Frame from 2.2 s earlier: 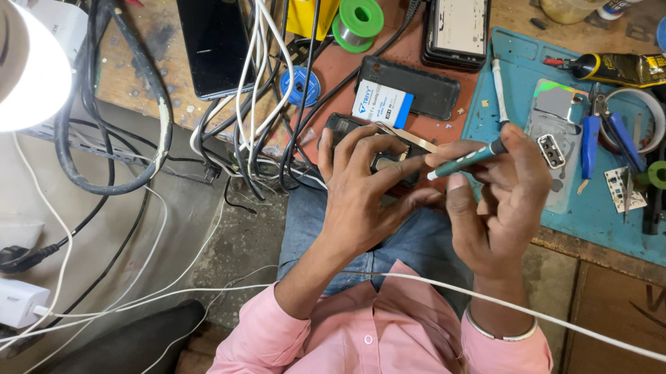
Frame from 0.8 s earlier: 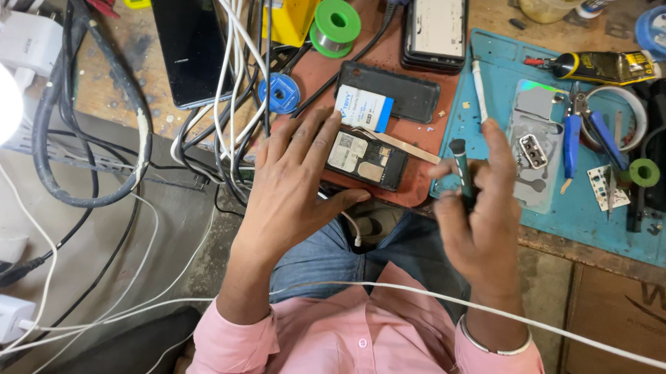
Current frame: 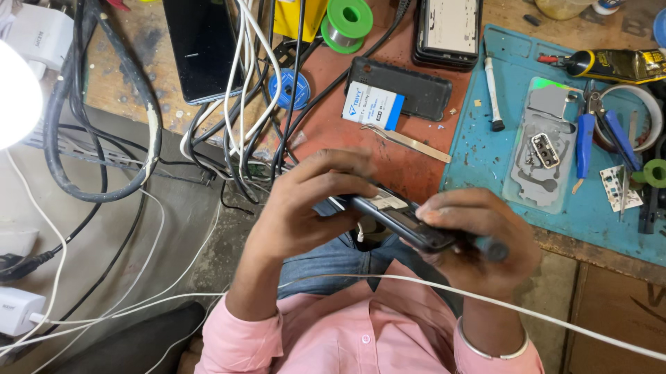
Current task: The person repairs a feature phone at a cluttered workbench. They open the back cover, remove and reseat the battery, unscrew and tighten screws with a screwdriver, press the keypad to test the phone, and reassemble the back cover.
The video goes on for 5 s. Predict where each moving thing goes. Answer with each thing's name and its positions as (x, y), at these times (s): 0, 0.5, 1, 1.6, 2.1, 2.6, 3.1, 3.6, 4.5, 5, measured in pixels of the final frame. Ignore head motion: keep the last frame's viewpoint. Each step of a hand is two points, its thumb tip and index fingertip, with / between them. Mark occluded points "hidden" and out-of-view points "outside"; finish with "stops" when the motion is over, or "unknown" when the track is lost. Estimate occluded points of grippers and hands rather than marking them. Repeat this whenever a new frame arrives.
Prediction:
black feature phone: (401, 218) (373, 174) (377, 158) (374, 162) (376, 164) (371, 160) (370, 159) (370, 159) (369, 153) (368, 154)
green precision screwdriver: (473, 241) (417, 205) (503, 143) (479, 150) (458, 152) (460, 147) (461, 143) (460, 147) (463, 144) (487, 143)
left hand: (361, 218)/(371, 183) (370, 204)/(378, 163) (377, 195)/(376, 176) (394, 200)/(370, 185) (397, 198)/(375, 183) (403, 204)/(404, 166) (423, 173)/(422, 160) (428, 169)/(424, 158) (431, 169)/(420, 152) (432, 183)/(422, 146)
right hand: (407, 232)/(431, 203) (386, 205)/(402, 176) (485, 154)/(576, 136) (457, 165)/(523, 141) (440, 162)/(490, 128) (440, 162)/(501, 122) (444, 161)/(499, 124) (445, 163)/(495, 127) (441, 162)/(505, 126) (461, 160)/(541, 133)

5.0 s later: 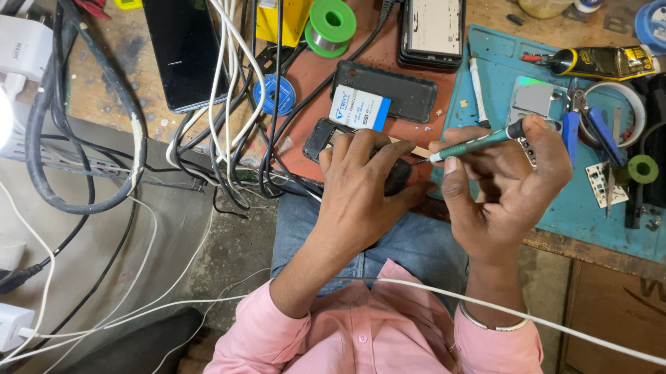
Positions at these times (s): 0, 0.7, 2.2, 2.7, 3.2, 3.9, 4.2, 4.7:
green precision screwdriver: (475, 143) (502, 166) (424, 181) (431, 178) (437, 173) (465, 173) (461, 175) (498, 184)
left hand: (423, 183)/(412, 147) (406, 150)/(404, 99) (404, 200)/(400, 181) (411, 191)/(401, 174) (414, 200)/(404, 172) (420, 201)/(397, 173) (421, 197)/(396, 172) (413, 187)/(407, 172)
right hand: (450, 160)/(527, 132) (469, 182)/(573, 168) (409, 193)/(460, 156) (404, 195)/(467, 155) (421, 190)/(468, 148) (442, 186)/(520, 166) (438, 185)/(512, 166) (473, 192)/(569, 194)

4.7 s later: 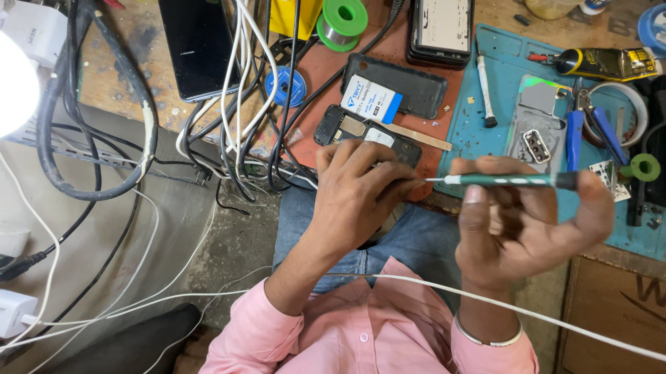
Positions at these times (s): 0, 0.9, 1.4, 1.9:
black feature phone: (366, 142) (369, 148) (358, 162) (354, 176)
green precision screwdriver: (504, 180) (468, 122) stops
left hand: (418, 183)/(412, 169) (380, 190)/(380, 137) (357, 199)/(348, 170) (351, 200)/(352, 164)
right hand: (478, 188)/(573, 190) (457, 143)/(463, 131) (491, 152)/(504, 150) (611, 204)/(624, 200)

